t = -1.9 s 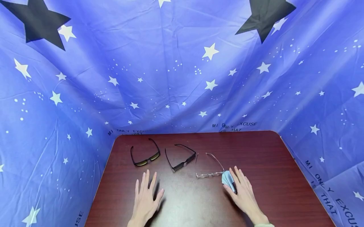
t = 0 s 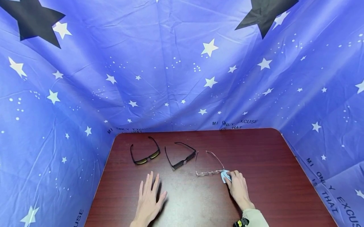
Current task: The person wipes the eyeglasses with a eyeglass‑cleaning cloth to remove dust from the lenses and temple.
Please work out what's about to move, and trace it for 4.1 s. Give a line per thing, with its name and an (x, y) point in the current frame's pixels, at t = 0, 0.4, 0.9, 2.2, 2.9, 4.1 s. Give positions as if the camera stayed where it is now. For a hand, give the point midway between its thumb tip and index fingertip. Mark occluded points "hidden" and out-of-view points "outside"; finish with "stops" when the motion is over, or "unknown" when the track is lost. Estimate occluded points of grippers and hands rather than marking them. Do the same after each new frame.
left hand: (167, 185) (167, 185) (166, 185) (144, 167) (140, 162) (143, 170)

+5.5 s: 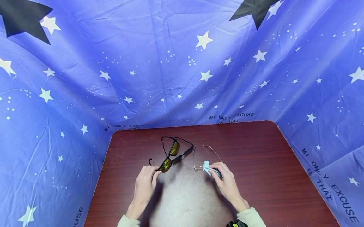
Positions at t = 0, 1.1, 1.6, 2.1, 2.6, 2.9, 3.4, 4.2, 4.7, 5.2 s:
light blue cleaning cloth: (208, 168) (195, 167) (189, 172) (194, 168) (192, 168) (191, 169) (192, 166) (192, 167) (188, 175) (193, 167)
black sunglasses with yellow lenses: (169, 156) (193, 162) (193, 158) (193, 161) stops
left hand: (164, 171) (188, 178) (190, 176) (191, 180) stops
right hand: (215, 170) (201, 168) (194, 176) (199, 170) (197, 170) (196, 172) (197, 169) (196, 169) (194, 178) (197, 169)

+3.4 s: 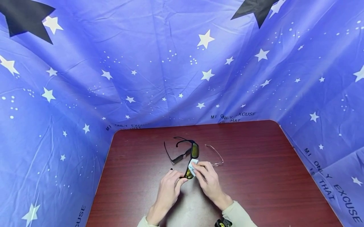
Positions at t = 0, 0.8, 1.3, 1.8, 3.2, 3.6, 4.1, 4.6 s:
light blue cleaning cloth: (193, 166) (193, 166) (190, 174) (194, 167) (190, 174) (198, 164) (203, 157) (200, 162)
black sunglasses with yellow lenses: (192, 160) (192, 159) (192, 160) (192, 161) (191, 160) (192, 164) (195, 168) (194, 167)
right hand: (198, 168) (198, 168) (195, 177) (199, 169) (196, 178) (203, 167) (209, 160) (206, 164)

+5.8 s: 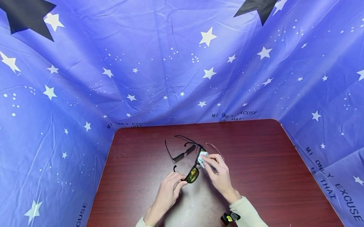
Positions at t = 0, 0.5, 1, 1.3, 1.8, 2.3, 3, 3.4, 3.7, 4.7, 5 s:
light blue cleaning cloth: (202, 158) (202, 160) (207, 157) (206, 157) (204, 158) (202, 162) (208, 155) (205, 156) (196, 164) (192, 173) (193, 174)
right hand: (208, 161) (208, 163) (212, 159) (212, 160) (209, 161) (207, 164) (214, 156) (210, 158) (199, 165) (196, 176) (195, 177)

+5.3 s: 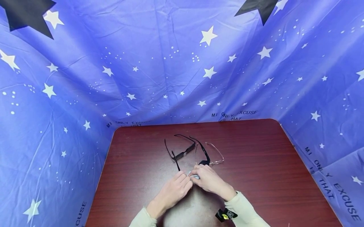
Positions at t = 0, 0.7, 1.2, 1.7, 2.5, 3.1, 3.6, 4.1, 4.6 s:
light blue cleaning cloth: (193, 175) (194, 175) (194, 175) (194, 176) (194, 176) (200, 164) (201, 167) (203, 168) (200, 169)
right hand: (195, 178) (195, 179) (195, 179) (197, 177) (197, 177) (205, 164) (209, 167) (210, 168) (206, 170)

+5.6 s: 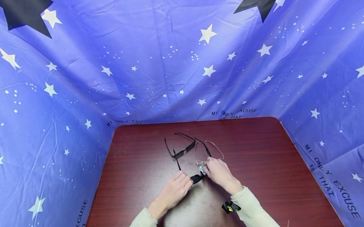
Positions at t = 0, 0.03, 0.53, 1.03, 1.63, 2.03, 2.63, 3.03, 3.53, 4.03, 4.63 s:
light blue cleaning cloth: (202, 170) (203, 170) (201, 170) (203, 168) (202, 169) (201, 171) (201, 157) (204, 155) (198, 159) (194, 161) (190, 164)
black sunglasses with yellow lenses: (203, 175) (203, 175) (203, 176) (203, 176) (203, 176) (202, 176) (196, 166) (192, 159) (176, 151) (168, 150) (169, 152)
left hand: (197, 184) (197, 185) (197, 185) (198, 186) (197, 186) (196, 186) (192, 178) (186, 175) (183, 172) (182, 168) (183, 168)
right hand: (209, 169) (209, 169) (208, 170) (210, 168) (210, 169) (208, 171) (206, 155) (210, 155) (206, 160) (202, 162) (195, 165)

